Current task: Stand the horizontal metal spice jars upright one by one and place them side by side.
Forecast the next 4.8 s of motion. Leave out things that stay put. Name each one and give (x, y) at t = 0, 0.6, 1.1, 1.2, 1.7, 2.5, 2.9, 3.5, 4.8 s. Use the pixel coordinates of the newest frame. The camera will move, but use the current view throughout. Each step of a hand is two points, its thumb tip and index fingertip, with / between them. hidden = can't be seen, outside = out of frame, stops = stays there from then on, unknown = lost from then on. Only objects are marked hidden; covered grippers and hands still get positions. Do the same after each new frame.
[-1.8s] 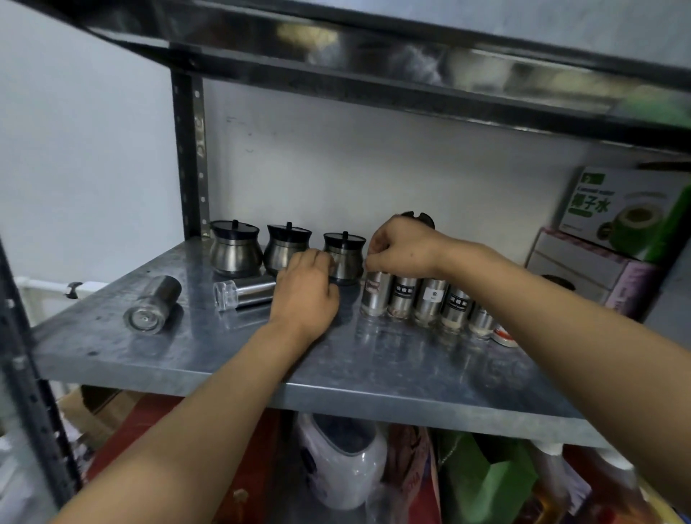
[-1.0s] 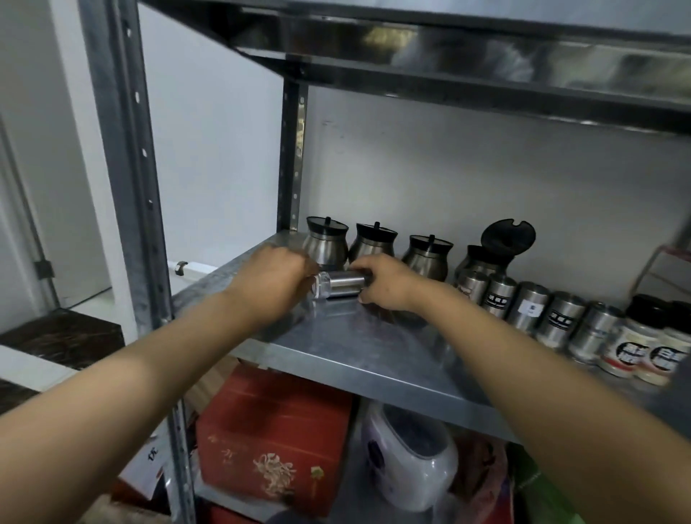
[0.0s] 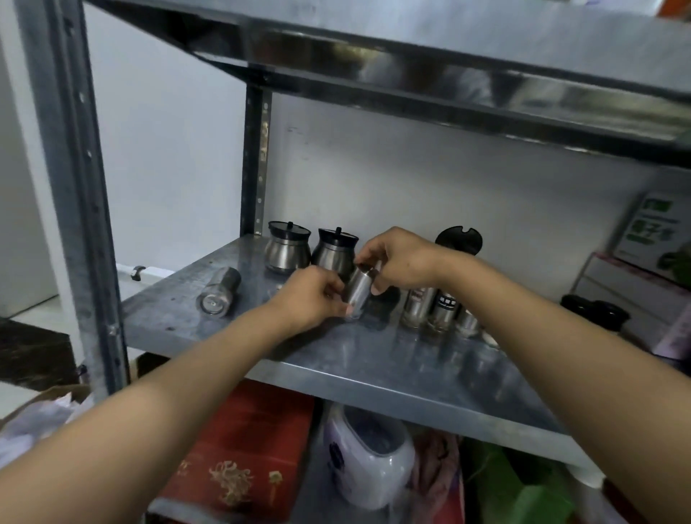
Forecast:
steel spice shaker with printed text: (358, 291) (381, 293) (392, 298) stops
left hand: (353, 313)/(346, 299) (385, 310)/(368, 284) (399, 302)/(389, 287) (401, 305)/(390, 288) (364, 302)/(372, 278) (365, 304)/(371, 287) (367, 307)/(368, 288) (361, 300)/(365, 287) (199, 300)/(220, 297)
right hand: (374, 292)/(356, 266) (413, 252)/(392, 252) (382, 281)/(393, 275) (388, 281)/(393, 274) (386, 276)/(408, 273) (380, 279)/(393, 275) (388, 283)/(389, 274) (389, 286)/(383, 266) (232, 267)/(229, 273)

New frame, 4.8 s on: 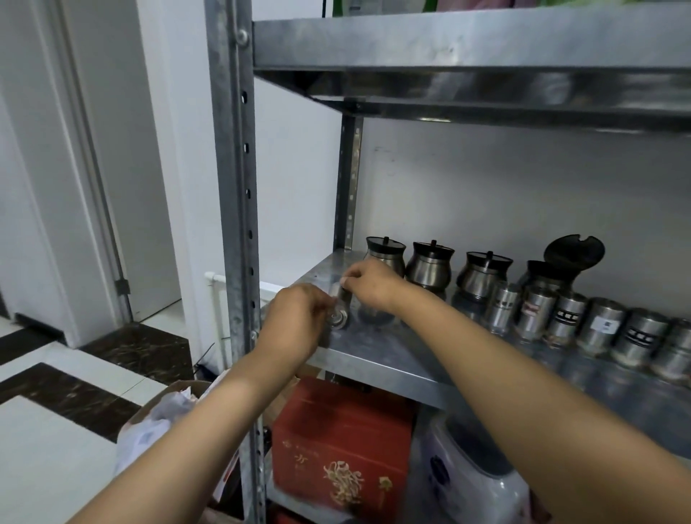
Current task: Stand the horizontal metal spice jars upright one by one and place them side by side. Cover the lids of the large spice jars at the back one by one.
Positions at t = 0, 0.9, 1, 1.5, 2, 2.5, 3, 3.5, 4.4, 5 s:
steel spice shaker with white label: (340, 306) (397, 299) (404, 299) (408, 299) (447, 305) (467, 308) stops
left hand: (323, 310)/(339, 308) (383, 326)/(398, 321) (389, 326)/(401, 319) (394, 302)/(391, 288) (437, 306)/(439, 296) (426, 307)/(446, 301) (414, 297)/(426, 296) (424, 301)/(432, 300) (425, 303)/(432, 302) (431, 273)/(446, 269)
right hand: (343, 280)/(339, 286) (399, 278)/(397, 275) (416, 276)/(409, 276) (423, 258)/(416, 263) (441, 285)/(453, 284) (456, 286)/(483, 287) (473, 289)/(465, 283) (469, 292)/(466, 282) (469, 287)/(461, 275) (533, 252)/(522, 250)

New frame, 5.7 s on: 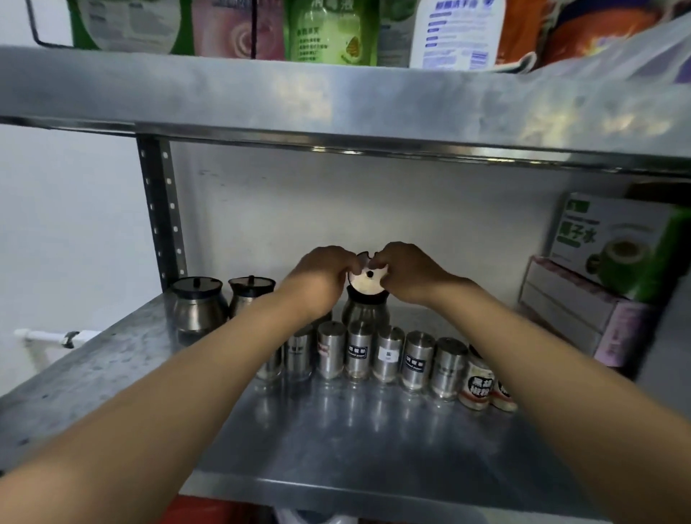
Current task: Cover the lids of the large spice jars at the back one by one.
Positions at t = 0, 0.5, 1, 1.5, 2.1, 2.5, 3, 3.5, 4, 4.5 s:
large round steel spice jar: (366, 311) (366, 311) (380, 315) stops
round black-rimmed jar lid: (368, 274) (366, 291) (380, 295) (389, 297) (388, 296) (388, 296) hidden hidden hidden hidden
large round steel spice jar: (308, 309) (308, 309) (308, 309) (308, 309) (308, 309) (308, 309) (303, 307) (321, 306) stops
left hand: (334, 268)/(358, 270) (330, 269)/(351, 271) (332, 294)/(368, 287) (337, 293)/(373, 284) (320, 278)/(336, 262) (273, 279)/(294, 281) (278, 285)/(299, 283) (291, 279)/(309, 280) (291, 285)/(312, 282) (291, 275)/(311, 272)
right hand: (384, 275)/(373, 278) (374, 286)/(361, 289) (384, 295)/(390, 295) (384, 295)/(397, 298) (381, 282)/(401, 291) (322, 271)/(320, 272) (307, 287)/(306, 286) (320, 288)/(334, 288) (325, 289)/(343, 288) (329, 282)/(341, 288)

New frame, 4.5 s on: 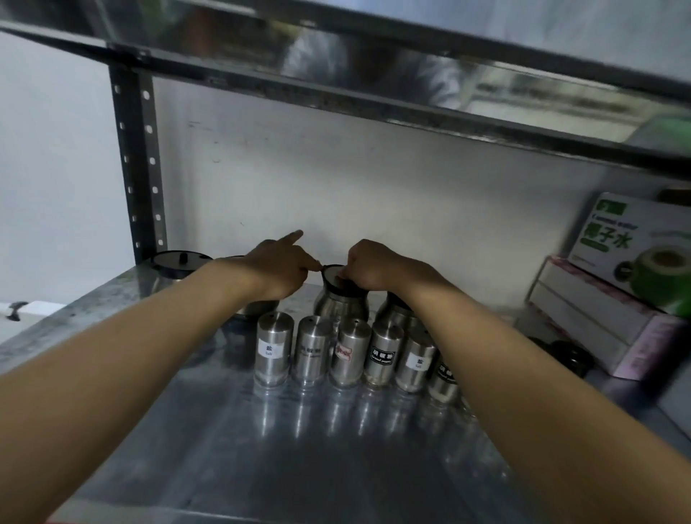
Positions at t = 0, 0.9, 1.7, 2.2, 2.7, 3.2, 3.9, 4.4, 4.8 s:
large round steel spice jar: (247, 287) (247, 287) (247, 287) (247, 287) (247, 287) (247, 287) (247, 287) (247, 287) (266, 293)
round black-rimmed jar lid: (246, 262) (261, 265) (261, 258) (273, 252) (257, 262) (257, 266) (256, 266) (255, 266) (272, 266)
left hand: (302, 259)/(324, 257) (212, 254)/(236, 265) (207, 245)/(233, 248) (209, 238)/(230, 241) (217, 251)/(236, 251) (217, 264)/(246, 263) (225, 262)/(248, 259) (223, 263)/(249, 266) (230, 266)/(252, 257)
right hand: (342, 269)/(356, 277) (252, 253)/(259, 260) (243, 251)/(269, 258) (270, 245)/(262, 248) (263, 256)/(246, 259) (256, 258)/(242, 260) (258, 258)/(246, 261) (255, 259)/(248, 261) (266, 265)/(274, 262)

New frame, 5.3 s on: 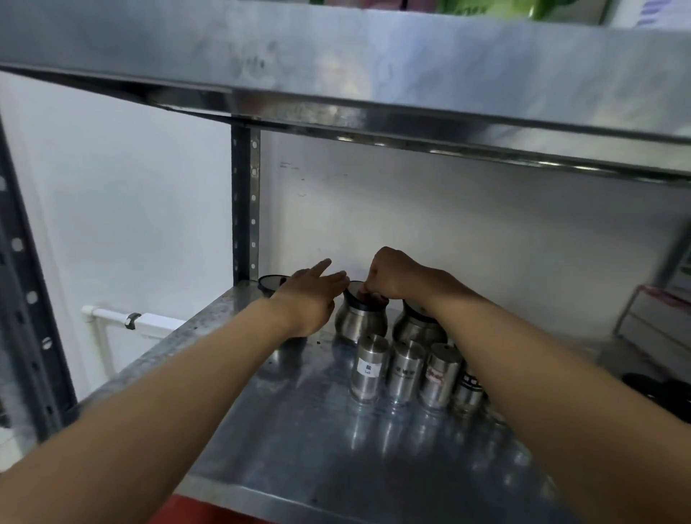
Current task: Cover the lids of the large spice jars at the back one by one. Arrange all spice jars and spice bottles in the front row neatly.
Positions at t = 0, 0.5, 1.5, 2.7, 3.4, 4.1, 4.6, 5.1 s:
black pepper bottle with black cap: hidden hidden hidden (625, 424) (625, 424) (625, 424) (664, 437) outside
white pepper bottle with black cap: hidden hidden hidden (668, 439) (668, 439) (681, 434) outside outside
large round steel spice jar: (278, 300) (278, 300) (301, 310) (308, 305) stops
left hand: (330, 295)/(349, 271) (261, 277)/(277, 260) (280, 288)/(288, 276) (467, 305)/(476, 279) (615, 414)/(604, 360) (653, 405)/(639, 356) (641, 403)/(638, 377) (557, 380)/(565, 353)
right hand: (360, 290)/(376, 289) (350, 266)/(352, 270) (316, 274)/(316, 278) (549, 305)/(534, 292) (688, 453)/outside (660, 462)/(662, 413) (668, 462)/(669, 417) outside/(689, 339)

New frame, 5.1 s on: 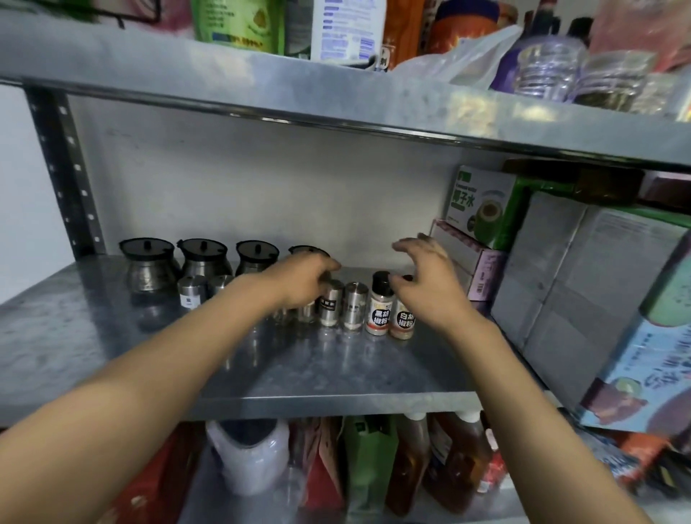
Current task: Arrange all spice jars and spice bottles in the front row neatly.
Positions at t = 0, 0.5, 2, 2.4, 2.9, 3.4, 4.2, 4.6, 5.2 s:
steel spice shaker with printed text: (219, 290) (219, 290) (219, 290) (219, 290) (219, 290) (224, 309) stops
steel spice shaker with white label: (192, 295) (192, 295) (192, 295) (192, 295) (192, 295) (192, 295) (192, 295) (192, 307) (197, 308)
steel spice shaker with red label: (255, 295) (255, 295) (255, 295) (255, 295) (252, 306) stops
steel spice shaker with black label: (330, 304) (330, 304) (326, 317) (326, 317) (326, 317) (326, 317) (326, 317) hidden hidden
steel spice shaker with printed text: (354, 306) (351, 305) (321, 311) stops
left hand: (328, 283)/(340, 266) (332, 295)/(327, 291) (286, 299)/(284, 285) (263, 271)/(270, 255) (224, 292)/(223, 278) (228, 291)/(230, 283) (225, 282)/(229, 276) (200, 294)/(210, 277) (204, 282)/(209, 269)
right hand: (394, 274)/(394, 241) (348, 299)/(349, 289) (297, 309)/(299, 290) (296, 284)/(292, 260) (235, 294)/(240, 292) (231, 293)/(243, 283) (240, 296)/(242, 281) (197, 278)/(206, 273) (262, 253)/(244, 250)

